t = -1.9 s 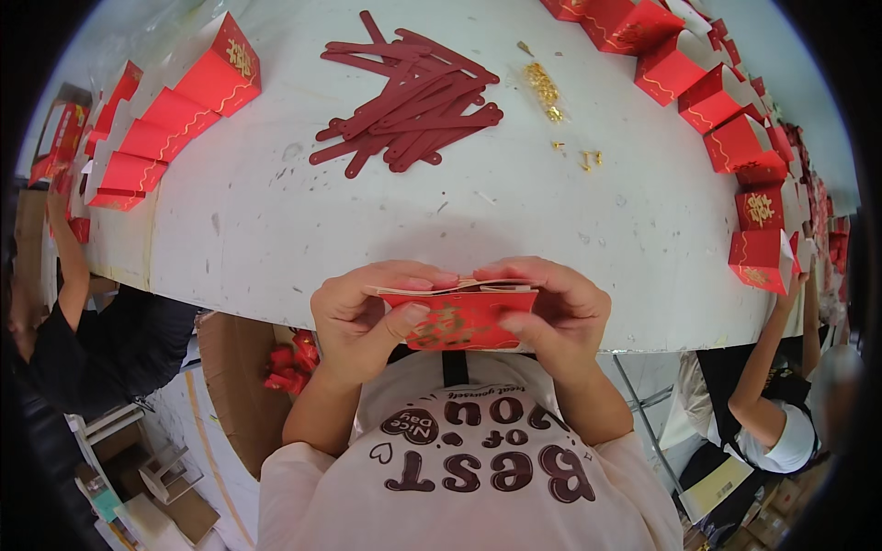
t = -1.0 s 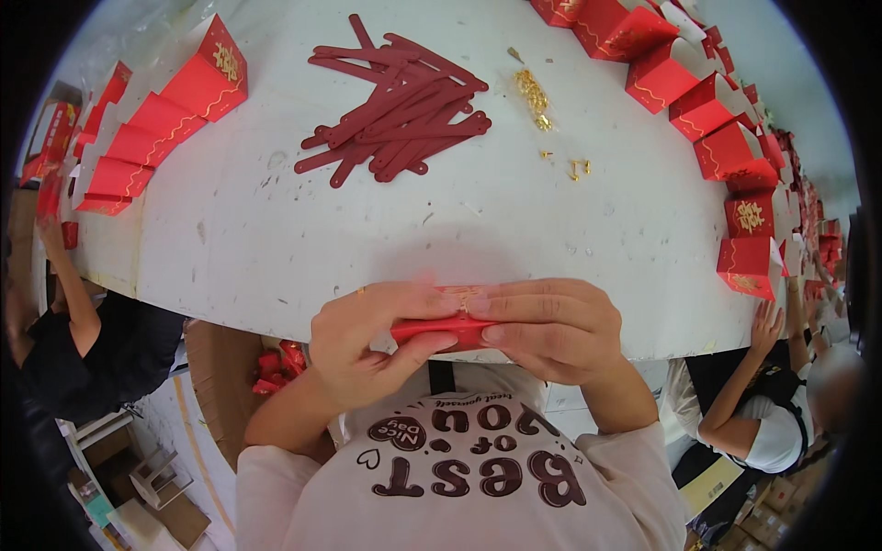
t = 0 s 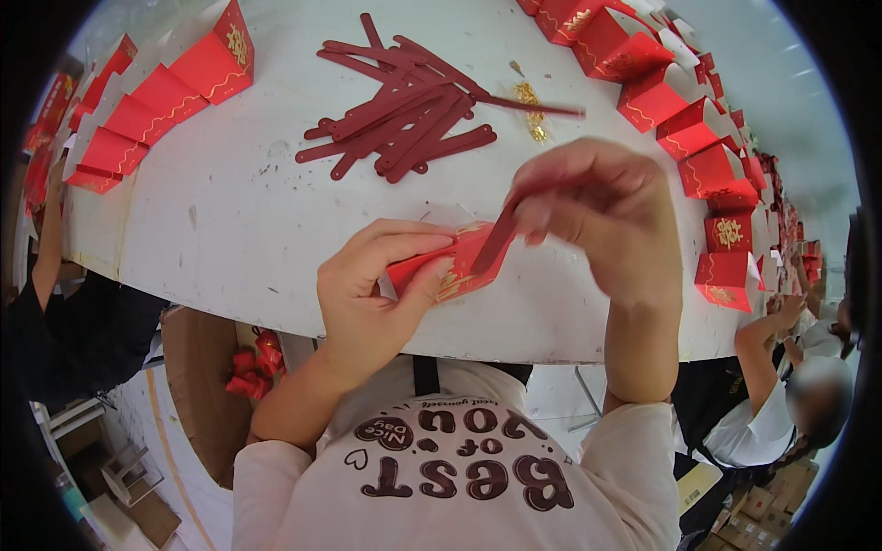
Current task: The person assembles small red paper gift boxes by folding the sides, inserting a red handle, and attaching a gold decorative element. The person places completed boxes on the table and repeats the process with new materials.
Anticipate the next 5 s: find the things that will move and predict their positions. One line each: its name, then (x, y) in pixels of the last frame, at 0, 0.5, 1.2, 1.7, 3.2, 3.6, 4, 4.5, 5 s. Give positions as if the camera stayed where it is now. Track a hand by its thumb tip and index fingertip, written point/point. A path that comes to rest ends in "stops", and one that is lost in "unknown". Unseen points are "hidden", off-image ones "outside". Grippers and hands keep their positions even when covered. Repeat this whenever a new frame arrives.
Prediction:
dark red handle strap: (507, 220) (482, 325) (331, 262) (356, 189) (423, 231) (413, 305) (424, 292) (440, 347) (461, 366)
left hand: (440, 266)/(443, 240) (442, 274)/(442, 250) (424, 274)/(421, 268) (428, 267)/(427, 258) (400, 178)/(435, 162) (427, 283)/(435, 270) (437, 269)/(444, 259) (421, 325)/(446, 298) (440, 338)/(449, 319)
right hand: (521, 208)/(517, 180) (477, 255)/(473, 239) (561, 235)/(561, 222) (450, 293)/(472, 279) (449, 321)/(466, 296) (462, 320)/(477, 291) (460, 323)/(480, 297) (460, 325)/(473, 289) (478, 344)/(477, 311)

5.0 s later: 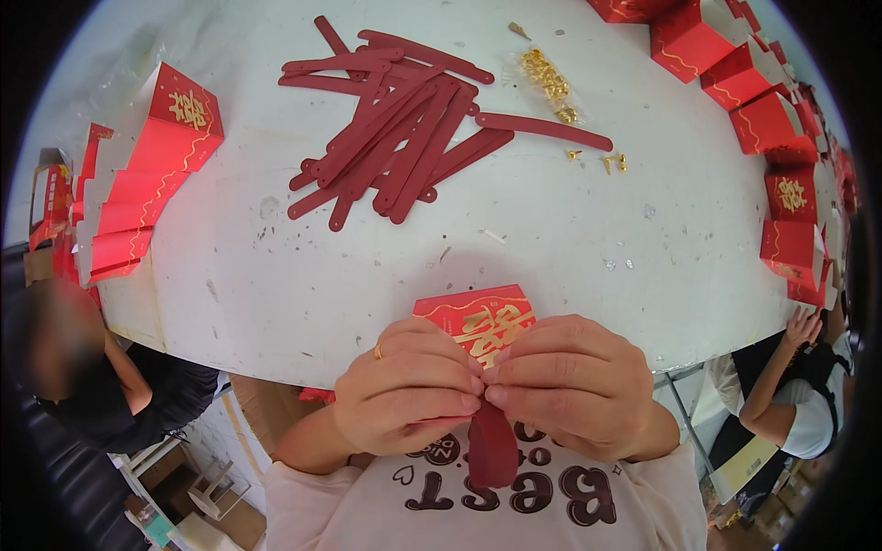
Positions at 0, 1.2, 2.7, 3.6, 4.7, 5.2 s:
red paper gift box: (475, 331) (473, 346) (467, 337) (485, 383) hidden hidden
red paper gift box: hidden hidden (739, 115) (739, 115) (466, 309) (487, 342)
dark red handle strap: (492, 444) (496, 436) (487, 365) (493, 330) hidden hidden
left hand: (474, 403)/(476, 398) (459, 396)/(477, 403) (467, 359)/(461, 350) (480, 353)/(483, 324) (481, 391)/(378, 280) (452, 390)/(436, 351)
right hand: (512, 414)/(506, 389) (506, 405)/(499, 377) (499, 364)/(509, 353) (512, 361)/(479, 340) (505, 406)/(554, 371) (525, 374)/(542, 350)

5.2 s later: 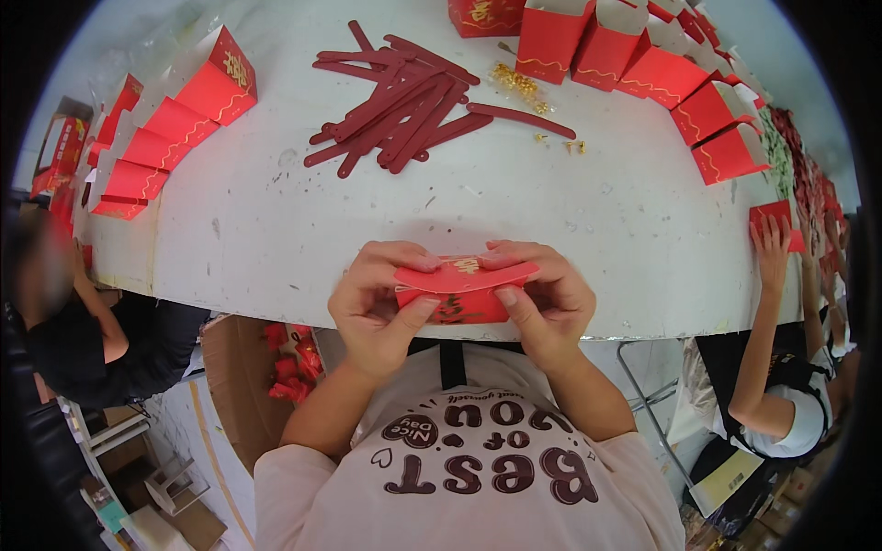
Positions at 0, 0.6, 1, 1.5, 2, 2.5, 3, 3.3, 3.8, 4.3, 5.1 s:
red paper gift box: (462, 289) (459, 283) (455, 276) (453, 296) (466, 296) (481, 290) (477, 299) (469, 292) (456, 288) (474, 284) (483, 283)
left hand: (428, 302)/(417, 262) (434, 312)/(435, 297) (447, 316)/(458, 279) (447, 316)/(459, 263) (426, 298)/(454, 262) (431, 301)/(444, 277) (442, 303)/(455, 265) (445, 317)/(429, 268) (458, 328)/(403, 273) (456, 319)/(414, 280) (453, 321)/(409, 285)
right hand: (495, 296)/(509, 268) (498, 305)/(497, 294) (481, 303)/(479, 279) (474, 301)/(471, 275) (467, 312)/(459, 272) (506, 294)/(498, 265) (492, 294)/(477, 265) (491, 293)/(486, 264) (441, 391)/(473, 296) (489, 305)/(476, 283) (461, 364)/(471, 323)

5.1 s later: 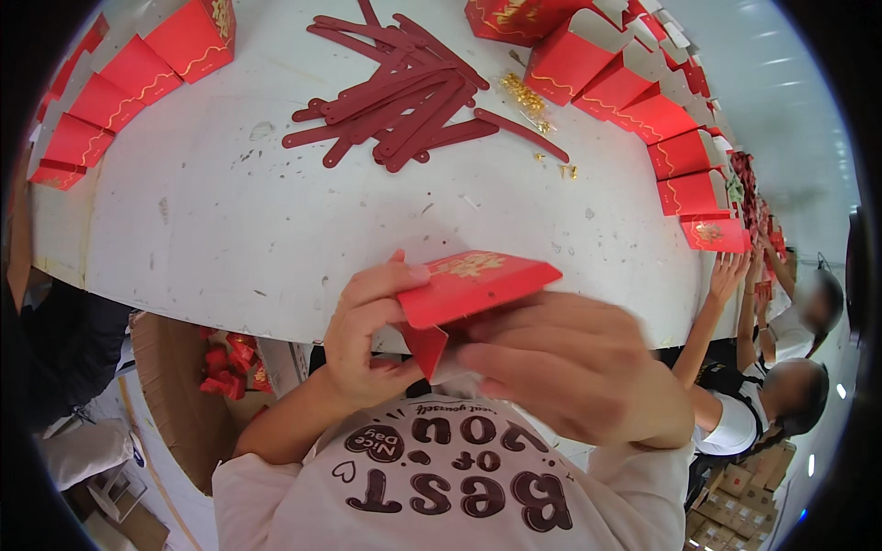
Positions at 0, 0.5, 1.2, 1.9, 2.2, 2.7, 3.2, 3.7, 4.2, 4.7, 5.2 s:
red paper gift box: (466, 296) (456, 292) (460, 314) (449, 314) (448, 312) (451, 300) (450, 301) (453, 293) (451, 283) (476, 279) (498, 278)
left hand: (446, 339)/(414, 305) (433, 335)/(411, 301) (415, 339)/(424, 318) (410, 340)/(436, 345) (434, 338)/(430, 337) (434, 344)/(442, 323) (443, 346)/(444, 322) (425, 279)/(446, 261) (415, 247)/(430, 222) (487, 327)/(438, 240) (502, 333)/(492, 291)
right hand: (490, 396)/(499, 354) (469, 395)/(494, 322) (497, 315)/(500, 304) (489, 340)/(488, 337) (467, 334)/(521, 329) (471, 340)/(481, 320) (481, 329)/(486, 311) (477, 278)/(479, 261) (482, 244)/(474, 227) (562, 221)/(565, 199) (593, 242)/(607, 227)

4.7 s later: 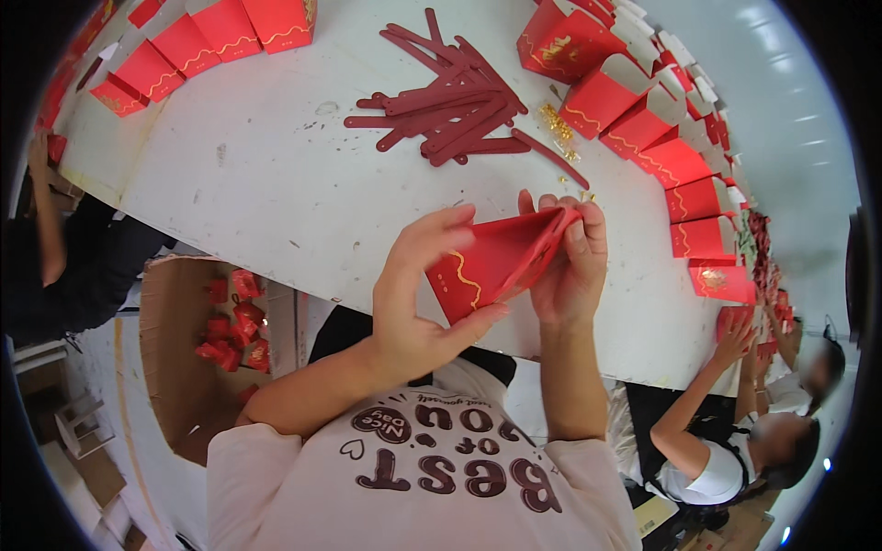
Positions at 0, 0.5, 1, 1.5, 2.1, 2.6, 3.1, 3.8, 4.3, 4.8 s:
red paper gift box: (493, 262) (513, 259) (497, 253) (498, 246) (482, 255) (494, 252) (491, 253) (485, 261) (486, 249) (493, 252)
dark red handle strap: (553, 156) (553, 156) (553, 156) (553, 156) (553, 156) (548, 153) (587, 153) (540, 220) (436, 284) (455, 333)
left hand: (496, 309)/(468, 215) (510, 307)/(507, 263) (487, 269)/(490, 251) (478, 263)/(465, 241) (476, 243)/(481, 222) (464, 260)/(474, 246) (465, 258)/(476, 241) (461, 253)/(478, 223) (445, 258)/(463, 251) (457, 255)/(470, 235)
right hand: (574, 225)/(579, 207) (598, 243)/(612, 230) (576, 248)/(593, 239) (571, 231)/(591, 210) (513, 245)/(531, 218) (566, 180)/(568, 171) (574, 178)/(572, 143) (523, 232)/(523, 209) (565, 200)/(572, 169) (589, 202)/(591, 195)

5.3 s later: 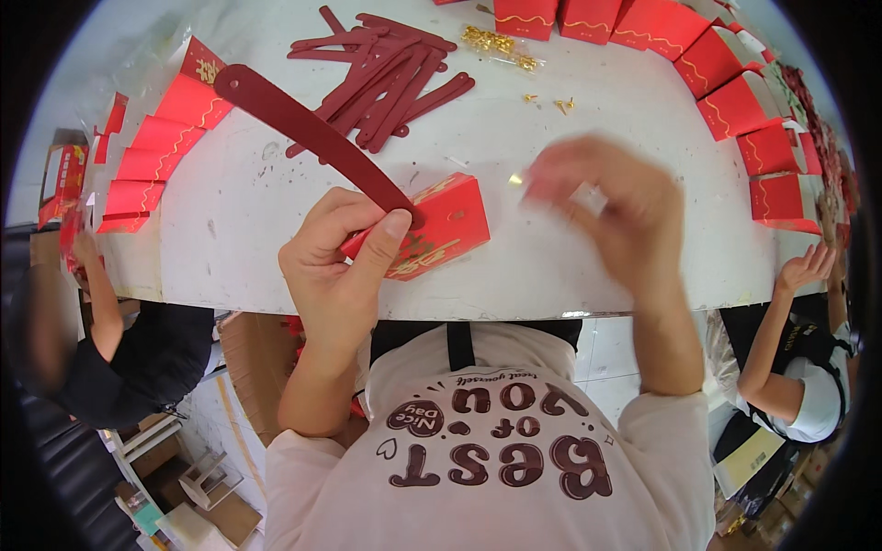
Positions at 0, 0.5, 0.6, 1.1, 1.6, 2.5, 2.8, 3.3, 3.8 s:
red paper gift box: (434, 227) (428, 220) (430, 220) (435, 217) (417, 227) (425, 226) (439, 211) (440, 209) (434, 216)
dark red handle strap: (317, 135) (335, 120) (335, 125) (331, 256) (309, 249) (400, 216) (394, 253) (399, 252) (403, 280)
small gold fastener pin: (517, 179) (476, 206) (467, 211) (426, 240) hidden hidden hidden hidden hidden
left hand: (401, 219)/(397, 214) (405, 221)/(402, 210) (408, 225)/(406, 211) (420, 257)/(414, 240) (337, 233)/(318, 176) (395, 191)/(404, 166) (409, 239)/(413, 222) (397, 235)/(412, 215) (399, 268)/(419, 238)
right hand: (543, 184)/(543, 166) (427, 247)/(437, 229) (425, 240)/(433, 222) (449, 241)/(457, 212) (442, 258)/(441, 245) (448, 268)/(447, 251) (440, 273)/(443, 252) (450, 267)/(452, 237) (439, 263)/(444, 233)

